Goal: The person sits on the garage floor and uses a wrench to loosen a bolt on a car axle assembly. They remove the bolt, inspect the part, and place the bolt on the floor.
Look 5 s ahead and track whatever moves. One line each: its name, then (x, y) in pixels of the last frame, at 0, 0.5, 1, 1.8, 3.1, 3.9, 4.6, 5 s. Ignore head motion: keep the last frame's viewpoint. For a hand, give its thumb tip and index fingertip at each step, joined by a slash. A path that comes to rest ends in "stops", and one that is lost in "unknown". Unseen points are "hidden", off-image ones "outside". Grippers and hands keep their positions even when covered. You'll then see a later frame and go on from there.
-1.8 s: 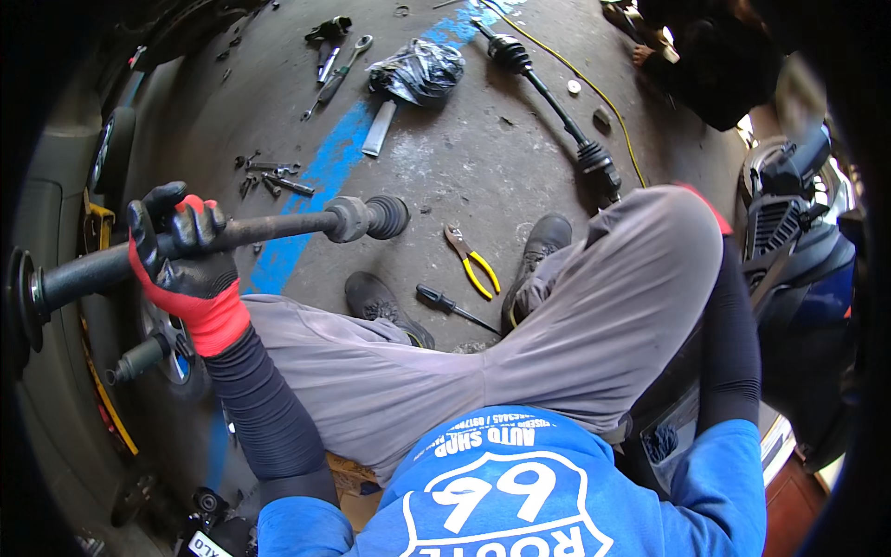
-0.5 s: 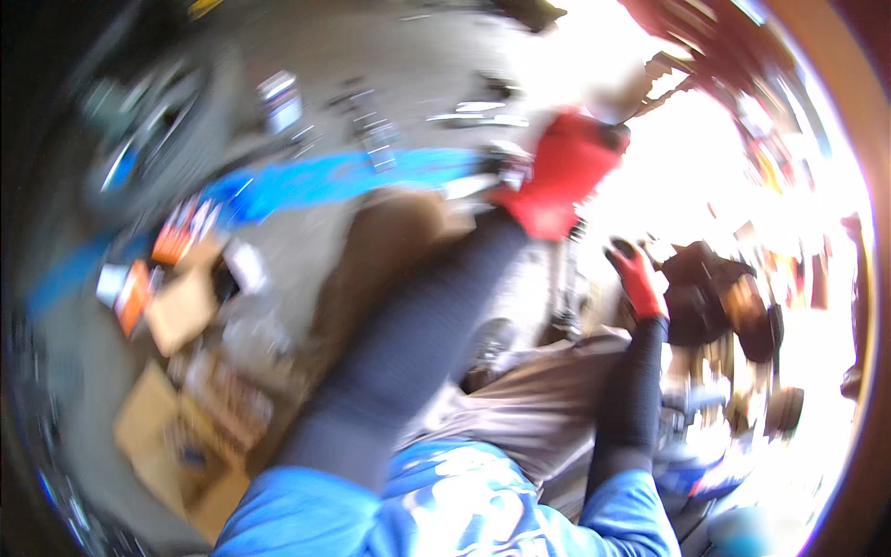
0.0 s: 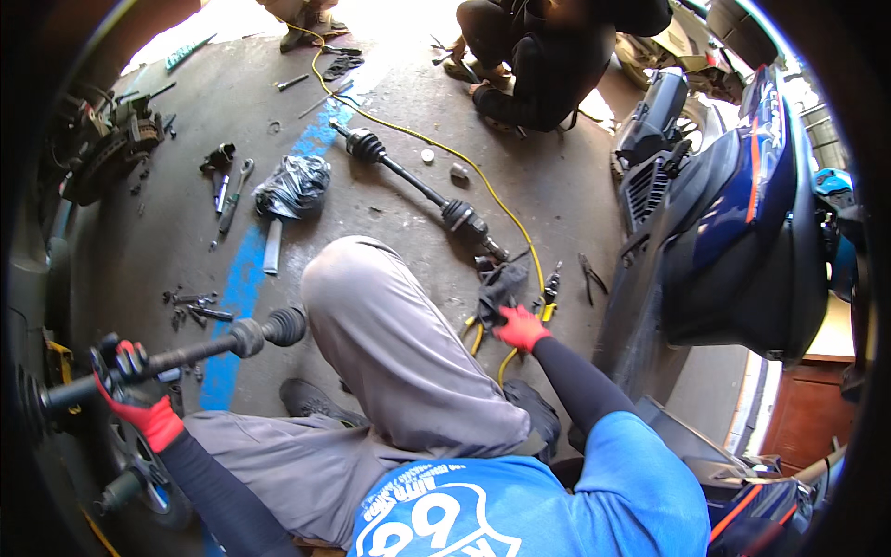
CV axle shaft with exposed greasy tripod joint: (156, 365) (145, 371) (131, 376) (113, 375) (137, 285) (155, 249) (176, 262) (169, 262)
black bent-tip snap ring pliers: (590, 276) (590, 276) (590, 276) hidden (148, 167) hidden hidden hidden
dark gray rag: (498, 290) (497, 283) (546, 221) (509, 246) hidden hidden hidden hidden
left hand: (95, 356)/(112, 339) (79, 382)/(92, 348) (72, 377)/(78, 352) (106, 359)/(126, 341) (160, 273)/(171, 291) (181, 250)/(173, 245) (209, 266)/(190, 245) (202, 264)/(178, 244)
right hand: (495, 328)/(502, 306) (471, 315)/(486, 292) (542, 243)/(549, 228) (573, 285)/(574, 287) (310, 142)/(258, 159) unknown

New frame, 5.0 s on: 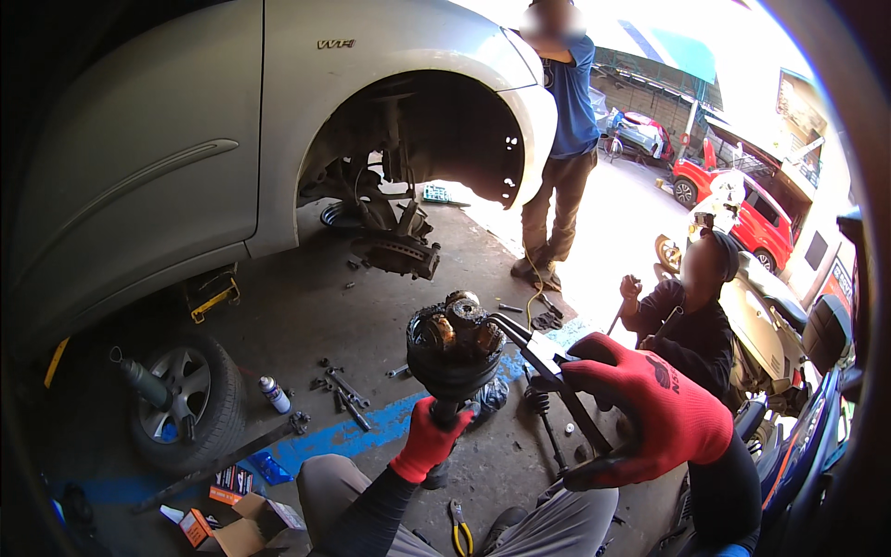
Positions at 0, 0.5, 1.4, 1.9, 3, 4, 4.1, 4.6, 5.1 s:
black bent-tip snap ring pliers: (551, 368) (548, 366) (535, 361) (530, 358) (530, 356) (530, 358) (532, 359) (539, 360) (542, 365)
left hand: (469, 421)/(467, 399) (467, 423)/(472, 404) (458, 413)/(452, 404) (463, 416)/(449, 405) (462, 409)/(453, 400) (467, 416)/(457, 401) (468, 417)/(462, 399) (478, 415)/(465, 404) (477, 412)/(464, 409)
right hand: (580, 484)/(559, 375) (572, 471)/(555, 381) (566, 446)/(550, 385) (560, 442)/(551, 390) (559, 450)/(545, 376) (532, 445)/(550, 364) (532, 448)/(552, 366) (549, 440)/(563, 369) (554, 438)/(564, 374)

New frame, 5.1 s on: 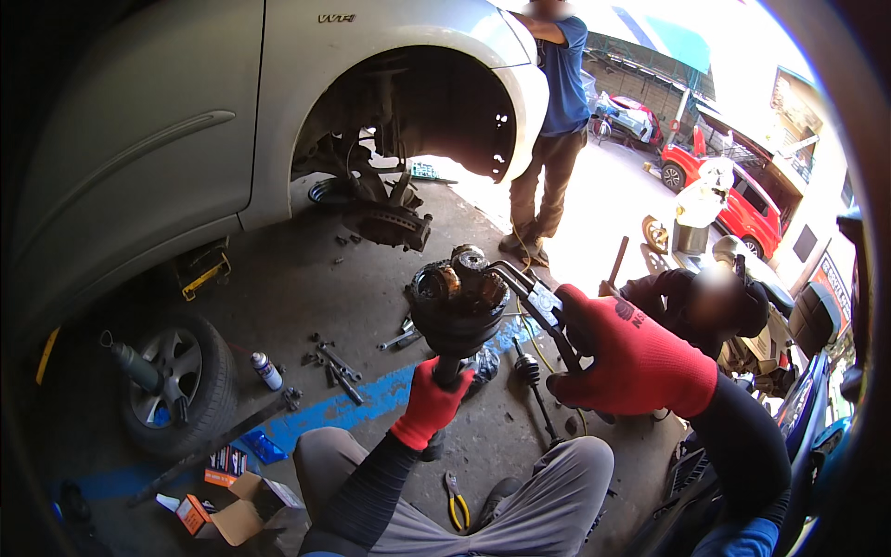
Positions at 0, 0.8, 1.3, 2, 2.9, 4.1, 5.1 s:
CV axle shaft with exposed greasy tripod joint: (451, 361) (449, 359) (451, 363) (435, 361) (405, 354) (443, 347) (453, 349)
black bent-tip snap ring pliers: (547, 312) (547, 312) (549, 312) (518, 325) (516, 387) (541, 302) (570, 292)
left hand: (475, 375)/(462, 373) (473, 372)/(462, 376) (476, 377)/(464, 371) (459, 378)/(447, 363) (437, 377)/(440, 374) (465, 357)/(455, 364) (474, 361)/(458, 371)
right hand: (560, 387)/(565, 326) (558, 384)/(564, 320) (552, 379)/(564, 324) (516, 389)/(552, 325) (525, 385)/(506, 390) (567, 360)/(548, 312) (609, 342)/(580, 298)

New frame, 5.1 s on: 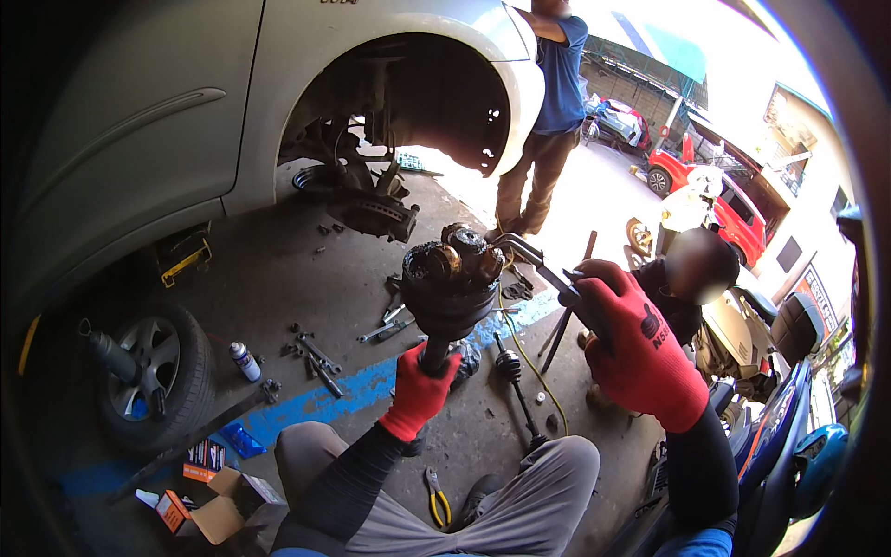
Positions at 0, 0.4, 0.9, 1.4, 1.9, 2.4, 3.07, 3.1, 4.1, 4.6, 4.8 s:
black bent-tip snap ring pliers: (568, 290) (556, 289) (552, 291) (549, 292) (547, 296) (542, 273) (537, 276) (537, 275) (547, 290) (540, 300) (542, 305)
right hand: (605, 342)/(579, 296) (598, 342)/(568, 303) (596, 348)/(566, 313) (588, 349)/(564, 310) (587, 359)/(563, 313) (600, 350)/(574, 313) (597, 351)/(571, 307) (597, 351)/(571, 307) (604, 359)/(575, 317) (582, 375)/(573, 331) (582, 376)/(574, 333)

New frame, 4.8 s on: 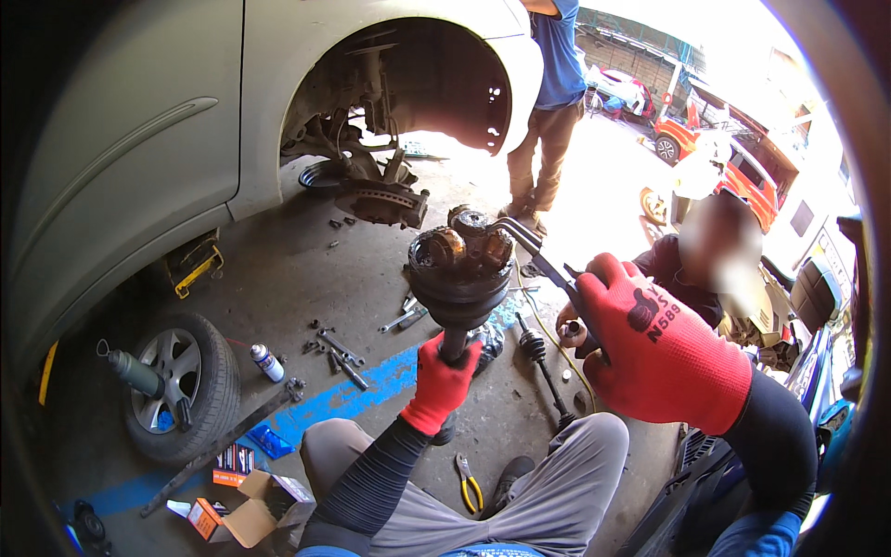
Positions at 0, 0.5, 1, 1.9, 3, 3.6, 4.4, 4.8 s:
CV axle shaft with exposed greasy tripod joint: (457, 333) (458, 334) (458, 334) (458, 331) (459, 330) (456, 325) (424, 323) (425, 326)
black bent-tip snap ring pliers: (562, 281) (562, 284) (559, 283) (558, 283) (564, 281) (555, 279) (530, 366) (531, 373)
left hand: (481, 345)/(468, 353) (482, 349)/(472, 353) (483, 346)/(467, 358) (481, 349)/(466, 355) (481, 343)/(467, 358) (478, 340)/(467, 350) (458, 344)/(460, 342) (451, 356)/(458, 349)
right hand: (608, 353)/(597, 308) (613, 361)/(596, 312) (609, 360)/(597, 309) (611, 358)/(599, 305) (617, 357)/(607, 302) (597, 358)/(585, 315) (520, 386)/(517, 380) (521, 392)/(520, 379)

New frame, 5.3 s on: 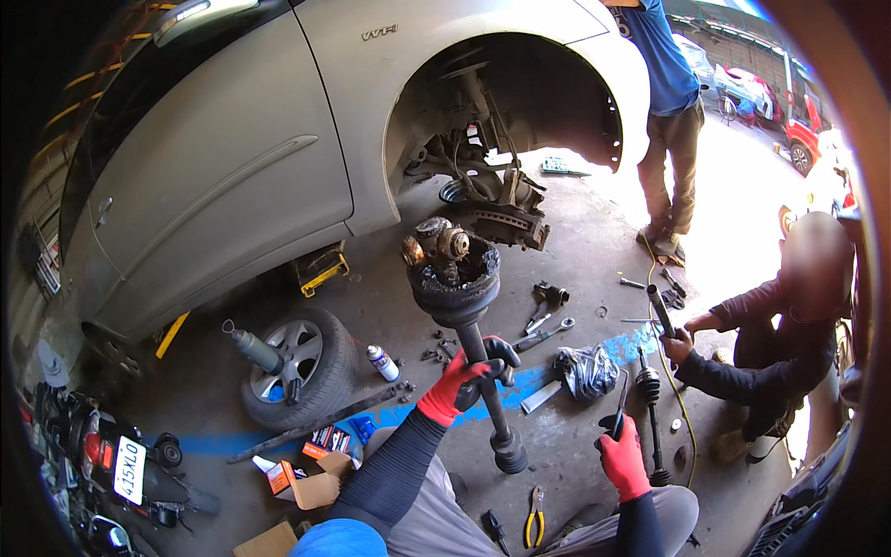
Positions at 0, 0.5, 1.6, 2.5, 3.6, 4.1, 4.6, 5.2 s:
CV axle shaft with exposed greasy tripod joint: (472, 340) (468, 344) (480, 348) (525, 361) (524, 364) (513, 373) (509, 373) (506, 368)
black bent-tip snap ring pliers: (618, 418) (614, 417) (618, 420) (572, 152) (612, 221) (619, 224) (629, 227) (720, 319)
left hand: (495, 359)/(507, 359) (495, 365)/(505, 363) (500, 370)/(510, 371) (543, 389)/(534, 375) (543, 389)/(535, 384) (505, 402)/(525, 349) (495, 402)/(524, 354) (502, 386)/(503, 329)
right hand: (605, 440)/(608, 423) (605, 430)/(605, 429) (621, 410)/(621, 407) (541, 68)/(519, 79) (650, 110)/(614, 119) (658, 102)/(621, 124) (667, 96)/(625, 115) (774, 223)/(739, 219)

